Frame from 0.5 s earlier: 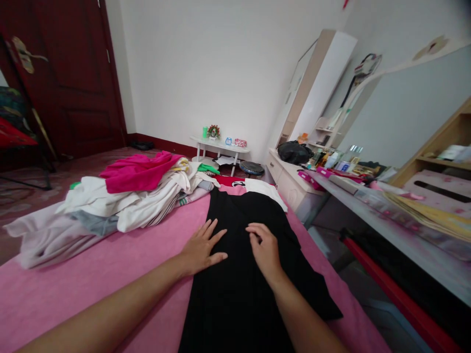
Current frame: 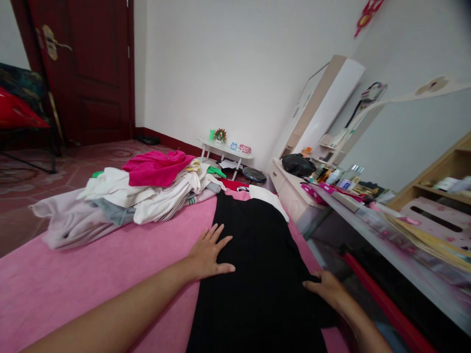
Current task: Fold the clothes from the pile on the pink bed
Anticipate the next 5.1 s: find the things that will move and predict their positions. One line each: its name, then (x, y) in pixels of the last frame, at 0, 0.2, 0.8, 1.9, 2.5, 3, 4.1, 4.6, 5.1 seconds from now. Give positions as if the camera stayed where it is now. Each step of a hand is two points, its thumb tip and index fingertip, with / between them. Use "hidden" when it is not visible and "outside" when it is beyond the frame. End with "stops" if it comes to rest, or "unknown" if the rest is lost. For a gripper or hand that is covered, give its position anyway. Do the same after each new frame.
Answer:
black and white long-sleeve shirt: (254, 265) (253, 266) (245, 275) (247, 264) (242, 259) (236, 253) (231, 250) (248, 250) (238, 255)
left hand: (234, 270)/(232, 237) (233, 267)/(236, 244) (225, 248)/(234, 228) (247, 168)/(244, 172) (212, 179)/(209, 177) unknown
right hand: (309, 276)/(309, 277) (314, 234)/(310, 230) (276, 338)/(269, 320) (303, 315)/(294, 309) (268, 333)/(261, 317) (251, 208)/(246, 205) unknown

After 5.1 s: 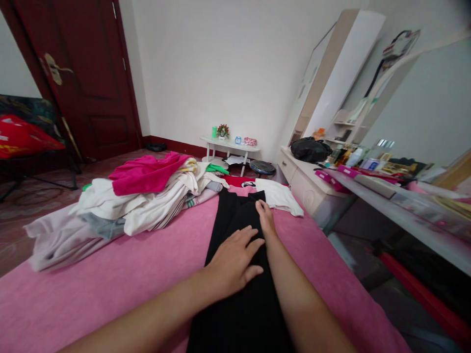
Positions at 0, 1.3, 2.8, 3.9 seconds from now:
black and white long-sleeve shirt: (239, 265) (243, 338) (243, 309) (250, 220)
left hand: (264, 275)/(267, 249) outside/(280, 350) (237, 289)/(257, 294) (226, 210)/(225, 222)
right hand: (258, 205)/(258, 200) (282, 304)/(273, 276) outside (277, 225)/(274, 211)

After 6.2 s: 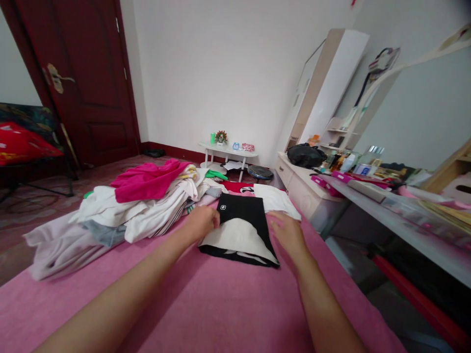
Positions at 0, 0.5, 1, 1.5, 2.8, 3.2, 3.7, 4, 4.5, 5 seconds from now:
black and white long-sleeve shirt: (240, 229) (235, 226) (235, 226) (239, 225) (244, 216) (249, 217) (280, 182) (275, 188) (271, 199) (274, 198)
right hand: (273, 224)/(265, 216) (247, 232)/(247, 221) (235, 201)/(238, 196) (220, 210)/(222, 203) (249, 223)/(256, 218) (249, 230)/(258, 221) (277, 201)/(291, 191) (278, 192)/(285, 188) (285, 190)/(291, 185) (262, 194)/(268, 192)

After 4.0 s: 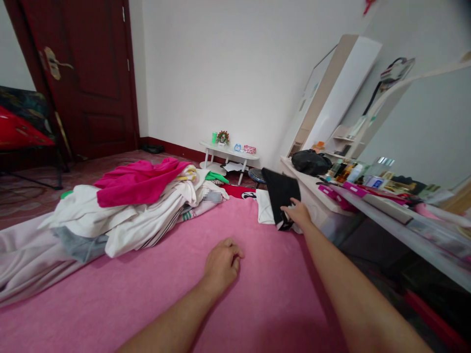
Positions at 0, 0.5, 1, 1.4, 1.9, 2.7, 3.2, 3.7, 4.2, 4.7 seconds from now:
black and white long-sleeve shirt: (280, 196) (275, 208) (279, 207) stops
magenta T-shirt: (138, 182) (138, 182) (138, 182) (138, 182) (138, 182) (138, 182) (138, 182) (138, 182) (141, 182) (196, 225)
left hand: (234, 261)/(243, 259) (235, 261)/(244, 259) (235, 261)/(244, 260) (234, 260)/(243, 259) (235, 263)/(244, 263) (245, 287)/(247, 268) (200, 314)/(206, 277) (138, 289)/(152, 267) (98, 207)/(110, 197) outside/(278, 342)
right hand: (285, 202)/(292, 198) (293, 200)/(299, 195) (267, 203)/(273, 201) (261, 221)/(268, 209) (262, 218)/(266, 209) (261, 251)/(269, 239) (293, 293)/(299, 276) (288, 287)/(283, 275) (287, 286)/(283, 275) (282, 281)/(281, 278)

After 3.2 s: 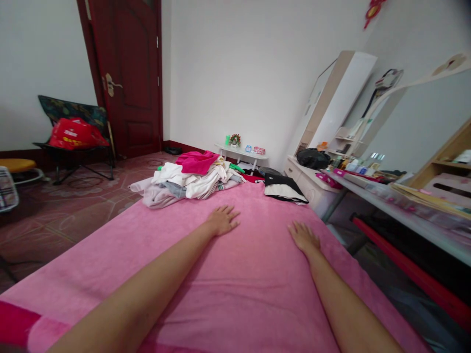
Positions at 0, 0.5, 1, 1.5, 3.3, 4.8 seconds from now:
magenta T-shirt: (197, 162) (197, 162) (200, 162) (231, 188) (247, 200) (254, 225)
left hand: (240, 222)/(239, 213) (210, 207)/(213, 201) (190, 169)/(191, 166) (278, 223)/(279, 220) (238, 214)/(234, 209) (240, 203)/(240, 192)
right hand: (291, 226)/(296, 222) (288, 224)/(286, 221) (287, 223)/(285, 220) (284, 219)/(284, 221) (301, 206)/(301, 209) (275, 270)/(261, 242)

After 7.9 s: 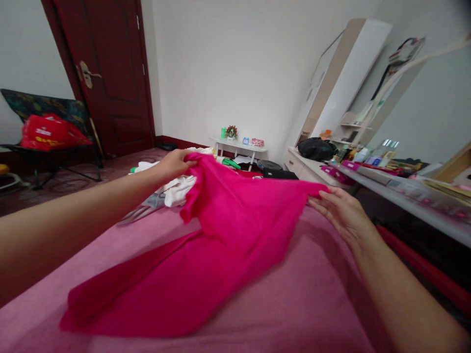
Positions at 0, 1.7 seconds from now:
magenta T-shirt: (224, 235) (239, 261)

